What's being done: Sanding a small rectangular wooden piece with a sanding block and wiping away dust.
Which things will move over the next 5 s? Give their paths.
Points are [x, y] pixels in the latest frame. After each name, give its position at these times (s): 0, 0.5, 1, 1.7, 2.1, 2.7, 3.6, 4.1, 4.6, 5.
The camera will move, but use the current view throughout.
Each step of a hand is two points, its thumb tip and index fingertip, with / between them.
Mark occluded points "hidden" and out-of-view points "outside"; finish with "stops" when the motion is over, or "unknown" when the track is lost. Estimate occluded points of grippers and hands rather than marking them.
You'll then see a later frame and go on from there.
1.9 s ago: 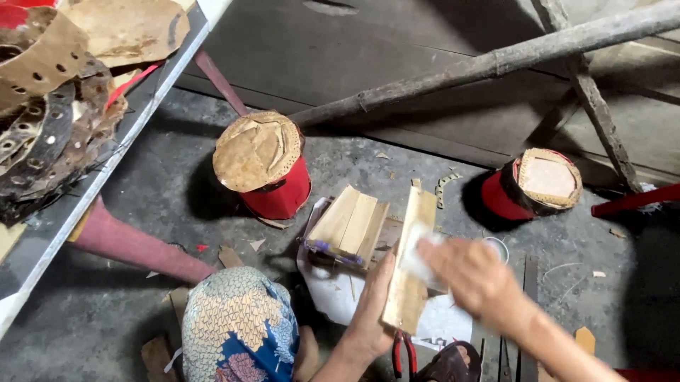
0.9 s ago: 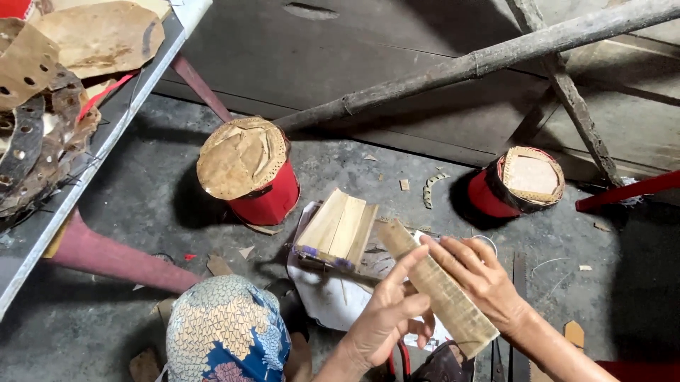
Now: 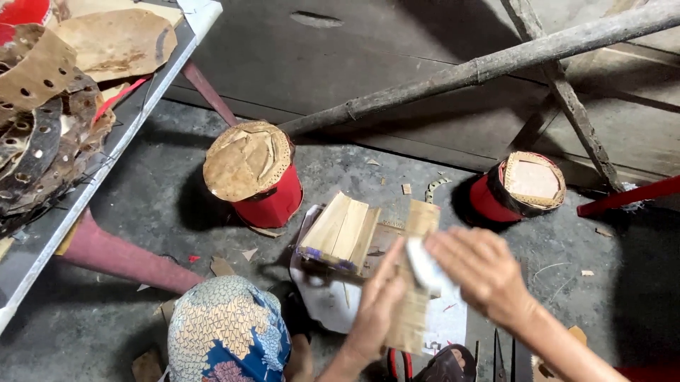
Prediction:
rectangular wooden slat: [414, 277] [407, 269] [414, 263] [430, 275] [427, 274] [426, 279] [426, 272] [427, 282] [428, 280] [434, 281]
maroon sandpaper with white printed backing: [424, 264] [412, 275] [406, 293] [431, 269] [444, 240] [458, 232] [422, 275] [441, 226] [440, 223] [453, 212]
left hand: [405, 276]/[405, 239] [392, 267]/[402, 232] [389, 264]/[408, 250] [406, 271]/[425, 279] [402, 269]/[434, 274] [410, 269]/[439, 275] [405, 268]/[428, 276] [416, 276]/[435, 272] [420, 279]/[436, 259] [423, 284]/[437, 264]
right hand: [445, 256]/[430, 245] [424, 317]/[415, 270] [420, 317]/[408, 298] [450, 285]/[437, 270] [461, 244]/[456, 232] [471, 252]/[464, 229] [446, 279]/[429, 268] [464, 239]/[455, 216] [463, 234]/[451, 214] [474, 231]/[461, 206]

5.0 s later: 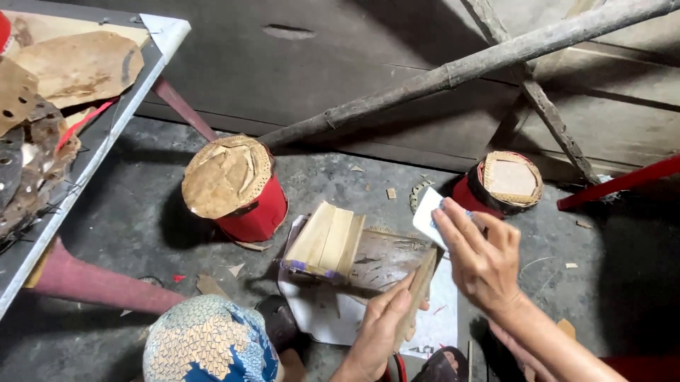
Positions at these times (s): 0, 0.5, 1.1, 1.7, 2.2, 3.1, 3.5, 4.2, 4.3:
rectangular wooden slat: [419, 286] [405, 273] [405, 275] [407, 274] [412, 280] [407, 279] [404, 270] [399, 269] [392, 264]
maroon sandpaper with white printed backing: [431, 218] [388, 265] [392, 265] [394, 258] [413, 230] [418, 249] [394, 291] [408, 265] [398, 278]
left hand: [408, 291]/[421, 269] [392, 283]/[402, 290] [392, 286]/[407, 284] [389, 279]/[399, 288] [396, 278]/[417, 263] [386, 273]/[412, 266] [385, 270]/[403, 273] [379, 265]/[409, 265] [369, 264]/[397, 261]
right hand: [453, 234]/[438, 211] [417, 273]/[391, 255] [424, 268]/[405, 246] [419, 276]/[398, 248] [451, 242]/[424, 224] [446, 250]/[433, 237] [416, 292]/[395, 277] [447, 261]/[423, 243] [432, 287]/[396, 275]

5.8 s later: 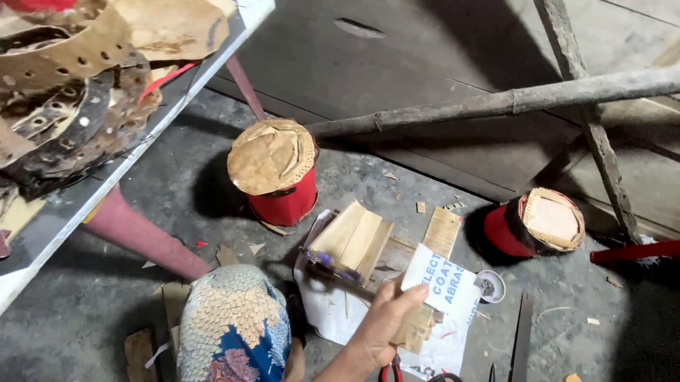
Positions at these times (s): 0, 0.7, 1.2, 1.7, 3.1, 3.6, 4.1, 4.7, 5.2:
rectangular wooden slat: [427, 280] [427, 278] [427, 279] [426, 279] [434, 291] [432, 290] [427, 284] [426, 287] [436, 297]
maroon sandpaper with white printed backing: [438, 279] [436, 278] [437, 279] [437, 281] [453, 285] [443, 277] [420, 310] [430, 284] [454, 288]
left hand: [429, 288]/[438, 281] [428, 288]/[438, 273] [427, 289]/[436, 280] [428, 291]/[436, 281] [416, 280]/[444, 301] [414, 278]/[441, 296] [407, 276]/[435, 296] [408, 278]/[439, 306] [415, 285]/[439, 324]

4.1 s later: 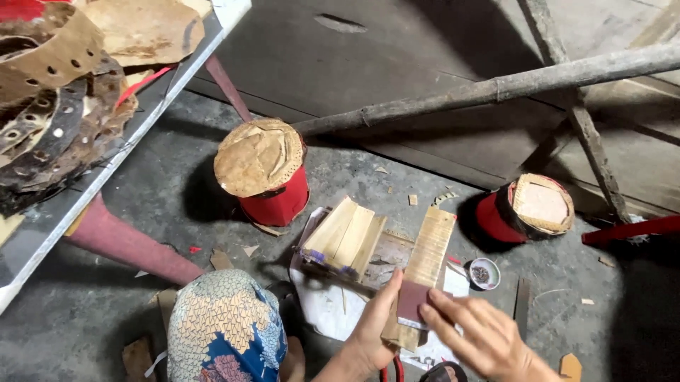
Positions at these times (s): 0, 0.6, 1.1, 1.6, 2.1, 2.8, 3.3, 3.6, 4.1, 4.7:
rectangular wooden slat: [421, 278] [420, 281] [430, 290] [435, 297] [432, 293] [433, 288] [435, 298] [431, 287] [418, 279] [412, 277]
maroon sandpaper with white printed backing: [414, 305] [424, 277] [447, 280] [443, 289] [450, 255] [436, 253] [448, 238] [441, 249] [410, 279] [395, 291]
left hand: [400, 271]/[429, 289] [402, 273]/[435, 299] [409, 279]/[435, 316] [414, 284]/[438, 316] [412, 282]/[441, 311] [422, 287]/[443, 274] [427, 290]/[442, 273] [412, 282]/[443, 296] [411, 278]/[437, 292] [401, 275]/[422, 301]
right hand: [441, 305]/[435, 295] [451, 288]/[444, 278] [474, 285]/[467, 278] [463, 303]/[456, 293] [463, 274]/[452, 265] [453, 270]/[448, 249] [453, 270]/[446, 248] [445, 277]/[435, 257] [437, 288]/[424, 274] [417, 310]/[400, 297]

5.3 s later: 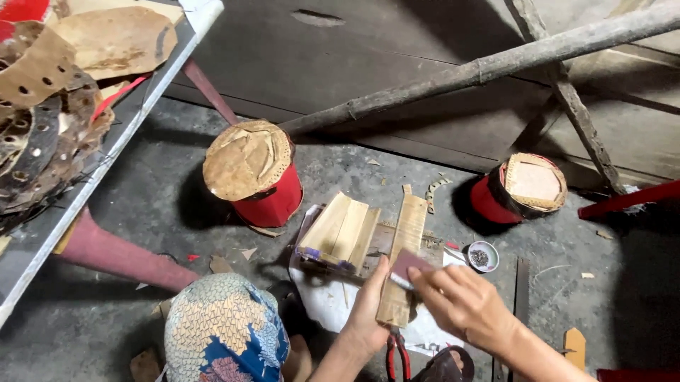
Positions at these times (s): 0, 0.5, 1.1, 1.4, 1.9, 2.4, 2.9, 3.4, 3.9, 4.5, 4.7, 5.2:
rectangular wooden slat: [403, 260] [395, 253] [398, 257] [407, 265] [423, 275] [420, 274] [423, 275] [434, 280] [425, 266] [443, 282] stops
maroon sandpaper with white printed backing: [411, 270] [434, 259] [411, 278] [417, 277] [443, 240] [438, 250] [433, 262] [436, 263] [500, 225] [497, 234] stops
left hand: [386, 258]/[412, 267] [407, 273]/[402, 243] [382, 257]/[387, 247] [389, 263]/[390, 251] [409, 272]/[407, 257] [411, 274]/[417, 256] [417, 276]/[429, 257] [428, 286]/[443, 262] [421, 277]/[431, 254] [431, 291]/[443, 265] [432, 292]/[443, 268] [438, 294]/[446, 266]
right hand: [424, 290]/[410, 278] [446, 269]/[437, 258] [433, 298]/[412, 286] [441, 292]/[421, 279] [460, 259]/[445, 250] [458, 264]/[449, 252] [454, 269]/[443, 260] [461, 280]/[443, 264] [515, 242]/[510, 232] [490, 229]/[493, 225] [494, 227]/[496, 227] [497, 221]/[498, 228]

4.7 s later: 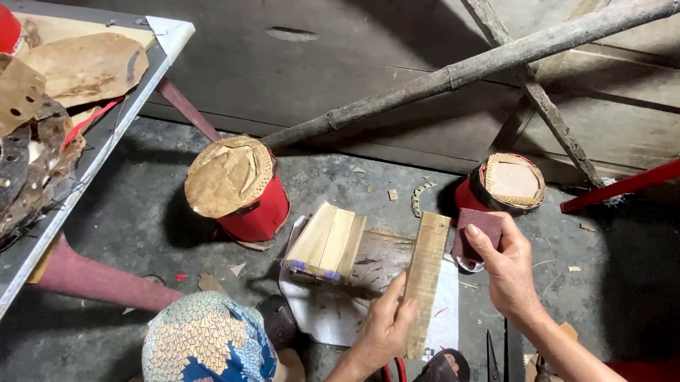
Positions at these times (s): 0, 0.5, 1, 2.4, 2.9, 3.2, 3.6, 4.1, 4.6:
rectangular wooden slat: [423, 286] [426, 289] [429, 293] [412, 279] [418, 287] [420, 288] [409, 279] [413, 279] [417, 285]
maroon sandpaper with white printed backing: [477, 235] [476, 233] [469, 234] [421, 276] [445, 254] [453, 254] [425, 288] [421, 298] [428, 280]
left hand: [413, 298]/[423, 273] [417, 299]/[426, 271] [423, 303]/[433, 272] [397, 286]/[404, 257] [403, 290]/[418, 265] [403, 291]/[419, 266] [399, 285]/[413, 259] [402, 285]/[417, 262] [409, 291]/[421, 266]
right hand: [469, 229]/[472, 228] [471, 222]/[473, 229] [465, 222]/[465, 229] [422, 264]/[435, 281] [438, 250]/[440, 258] [443, 248]/[449, 263] [424, 267]/[432, 274] [425, 274]/[432, 284] [423, 269]/[439, 274]

